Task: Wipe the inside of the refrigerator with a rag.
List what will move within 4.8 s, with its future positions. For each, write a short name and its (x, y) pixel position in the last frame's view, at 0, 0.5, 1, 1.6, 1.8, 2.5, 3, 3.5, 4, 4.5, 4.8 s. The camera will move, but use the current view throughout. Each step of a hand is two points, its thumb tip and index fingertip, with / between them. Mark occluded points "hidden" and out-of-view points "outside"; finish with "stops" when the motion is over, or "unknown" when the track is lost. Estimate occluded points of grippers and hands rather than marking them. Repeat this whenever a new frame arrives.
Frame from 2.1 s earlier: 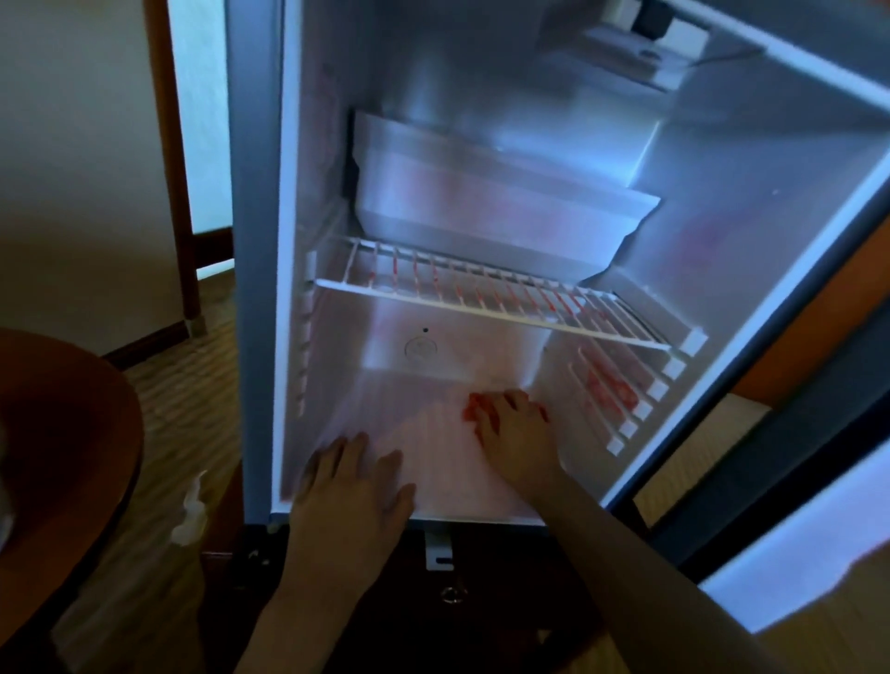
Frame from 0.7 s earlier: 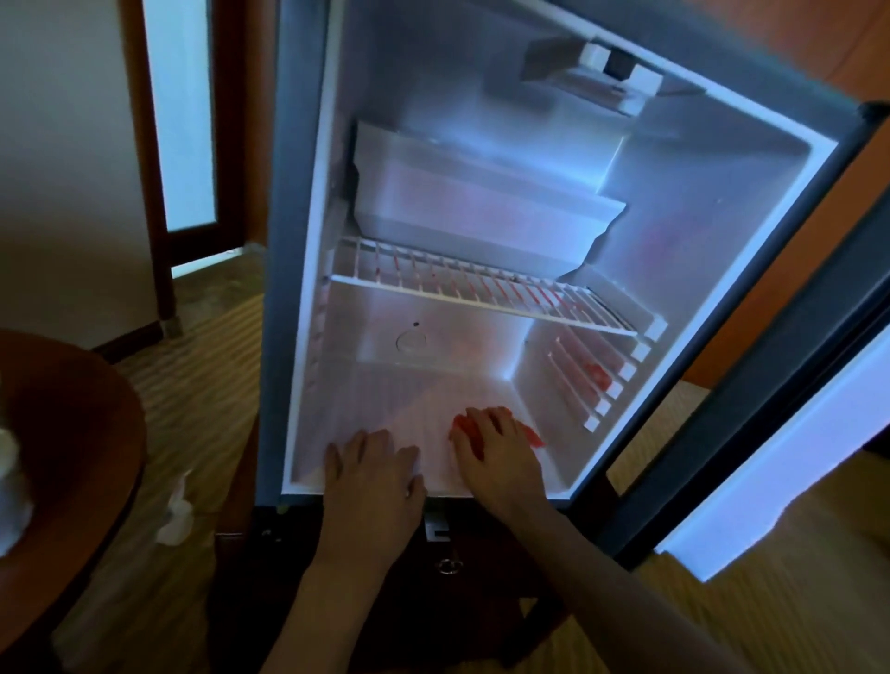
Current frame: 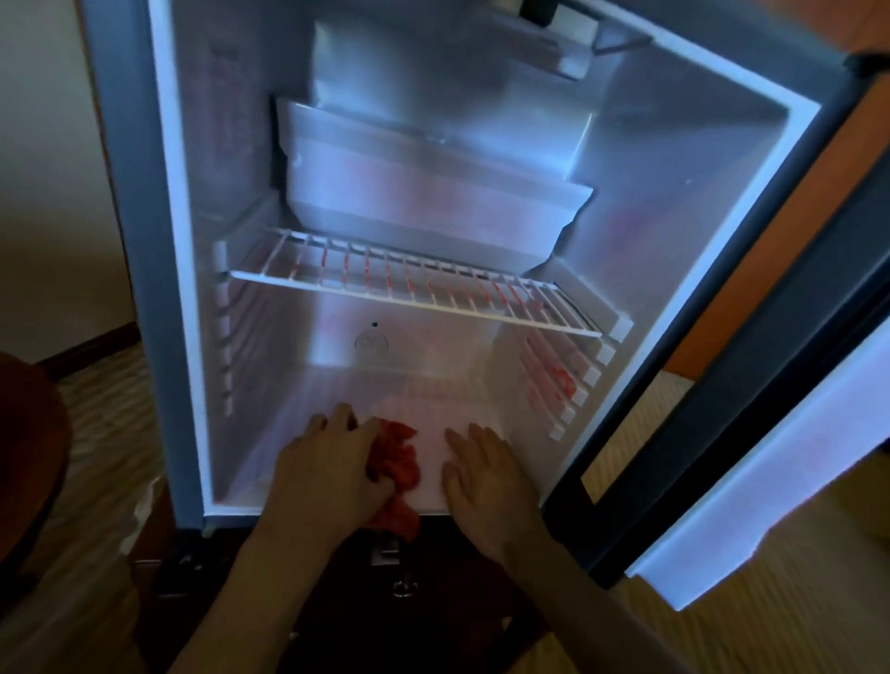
red rag: (391, 472) (385, 435) (384, 444) (361, 433) (414, 477) (539, 381) (519, 378) (526, 404) (548, 424) (514, 391) (530, 420)
left hand: (393, 479)/(385, 433) (378, 428)/(398, 403) (387, 477)/(376, 388) (332, 489)/(322, 497) (338, 490)/(329, 478) (355, 492)/(360, 463) (360, 493)/(370, 467) (363, 497)/(374, 459) (361, 505)/(368, 464) (362, 510)/(371, 460) (356, 511)/(369, 458)
right hand: (453, 465)/(452, 431) (450, 474)/(444, 439) (430, 456)/(435, 413) (347, 459)/(345, 425) (414, 489)/(405, 454) (526, 410)/(543, 404) (486, 394)/(518, 372) (496, 404)/(511, 377) (531, 430)/(550, 408) (499, 391)/(511, 379) (524, 428)/(542, 400)

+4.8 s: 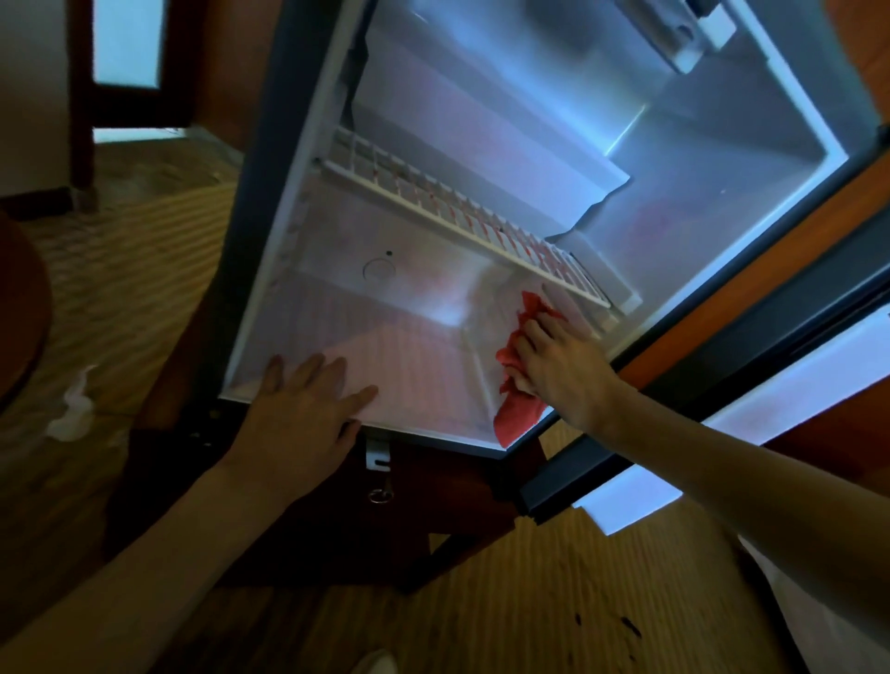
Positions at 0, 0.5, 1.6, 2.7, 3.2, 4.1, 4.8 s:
red rag: (523, 370) (509, 364) (499, 347) (542, 396) (517, 352) (553, 386) (531, 392)
right hand: (517, 375)/(535, 355) (502, 351)/(510, 333) (495, 326)/(500, 317) (542, 372)/(536, 358) (517, 325)/(517, 314) (561, 364)/(558, 335) (526, 371)/(542, 359)

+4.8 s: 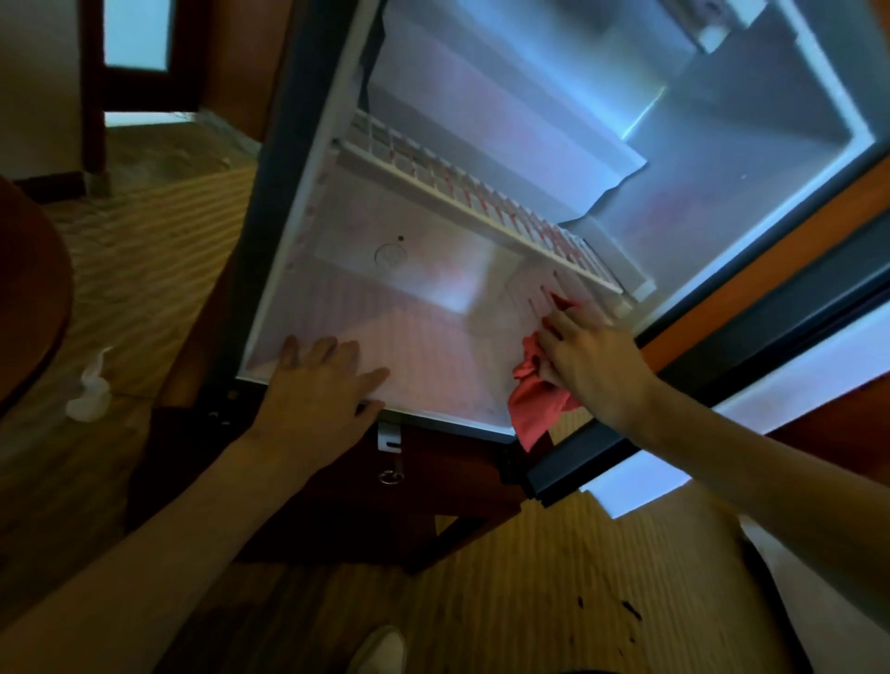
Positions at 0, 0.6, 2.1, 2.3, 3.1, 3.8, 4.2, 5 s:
red rag: (541, 378) (421, 363) (559, 342) (542, 300) (530, 290) (537, 280) (560, 335) (502, 405)
right hand: (536, 356)/(553, 345) (422, 346)/(434, 339) (553, 383)/(553, 372) (509, 324)/(513, 309) (504, 311)/(508, 297) (508, 310)/(504, 298) (536, 363)/(529, 356) (476, 386)/(493, 388)

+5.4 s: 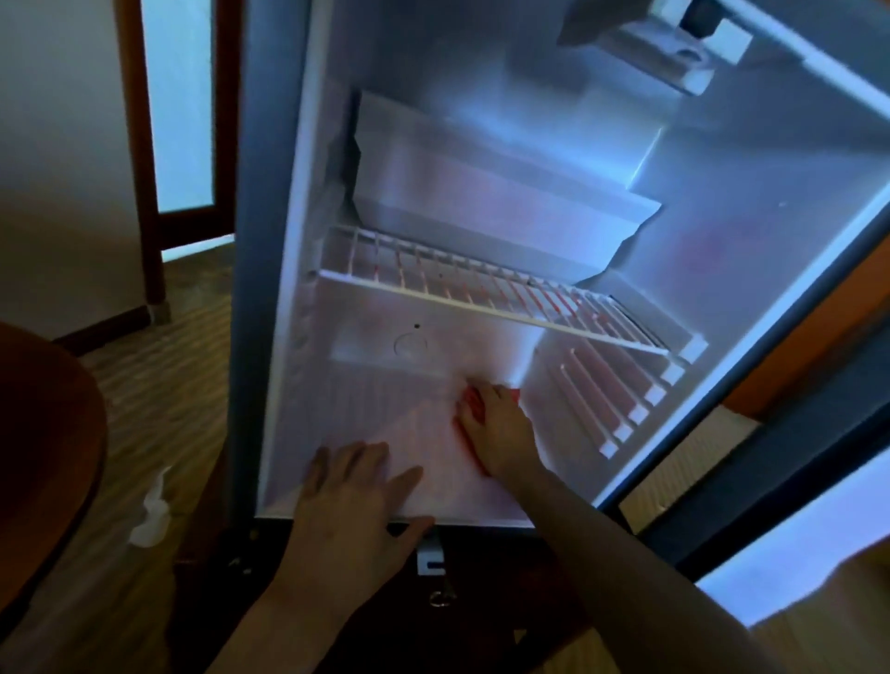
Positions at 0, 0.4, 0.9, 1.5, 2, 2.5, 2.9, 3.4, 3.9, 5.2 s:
red rag: (480, 417) (515, 511) (487, 413) (494, 456) (482, 443) (472, 440) (470, 438) (474, 363) (419, 341) (462, 390)
left hand: (428, 533)/(417, 478) (418, 557)/(407, 498) (430, 541)/(414, 487) (440, 509)/(421, 456) (432, 494)/(404, 440) (429, 492)/(400, 434) (424, 489)/(401, 433) (416, 492)/(397, 431) (417, 497)/(401, 431) (416, 488)/(399, 436)
right hand: (464, 406)/(469, 383) (495, 508)/(496, 502) (475, 400)/(487, 396) (477, 437)/(481, 434) (470, 426)/(473, 416) (466, 412)/(480, 404) (451, 430)/(472, 402) (468, 355)/(490, 334) (417, 355)/(419, 311) (450, 401)/(455, 392)

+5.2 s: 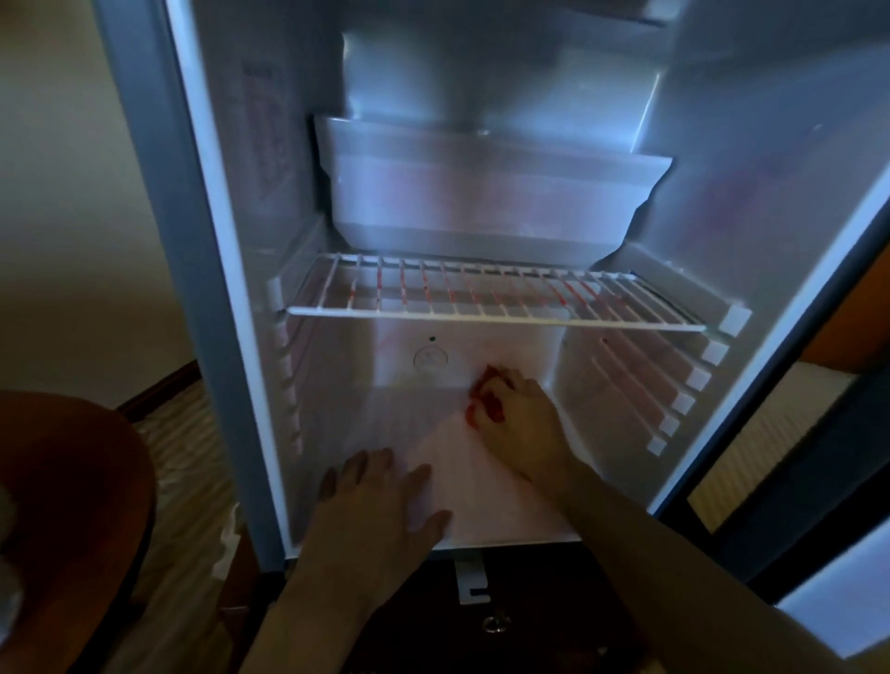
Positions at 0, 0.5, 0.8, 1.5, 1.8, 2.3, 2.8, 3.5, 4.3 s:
red rag: (489, 397) (493, 433) (486, 398) (495, 396) (519, 468) (507, 404) (523, 447) (526, 440) (537, 455)
right hand: (478, 410)/(483, 400) (479, 436)/(485, 411) (474, 405)/(481, 388) (479, 396)/(482, 393) (498, 470)/(500, 455) (499, 405)/(500, 391) (515, 445)/(511, 437) (517, 438)/(514, 428) (529, 453)/(526, 444)

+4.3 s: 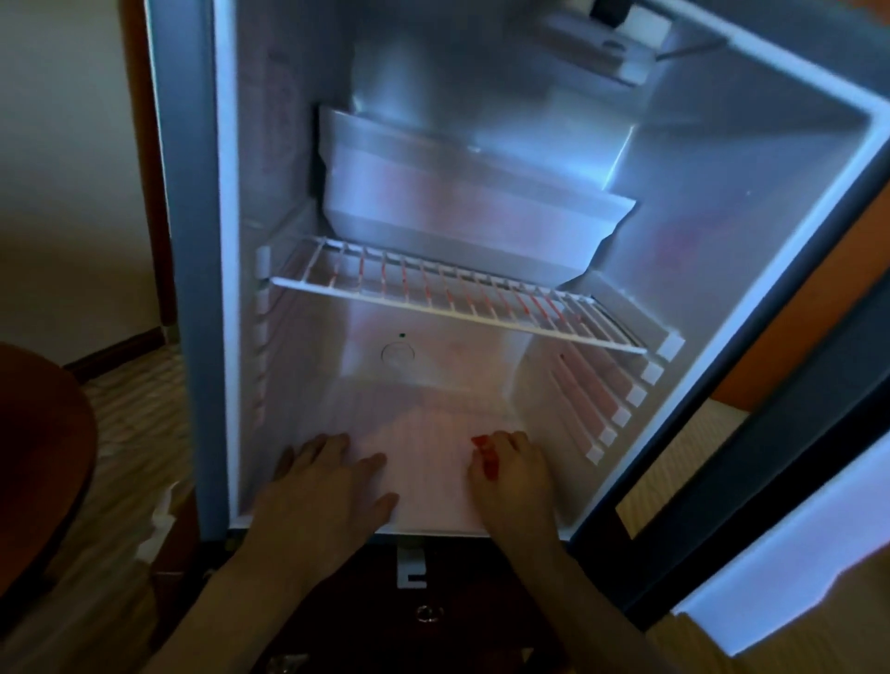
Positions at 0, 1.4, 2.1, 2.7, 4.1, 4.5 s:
red rag: (488, 456) (476, 445) (485, 448) (456, 398) (442, 421) (457, 474)
right hand: (481, 453)/(479, 445) (464, 452)/(462, 438) (475, 454)/(469, 442) (450, 404)/(447, 395) (432, 423)/(429, 411) (442, 487)/(436, 468)

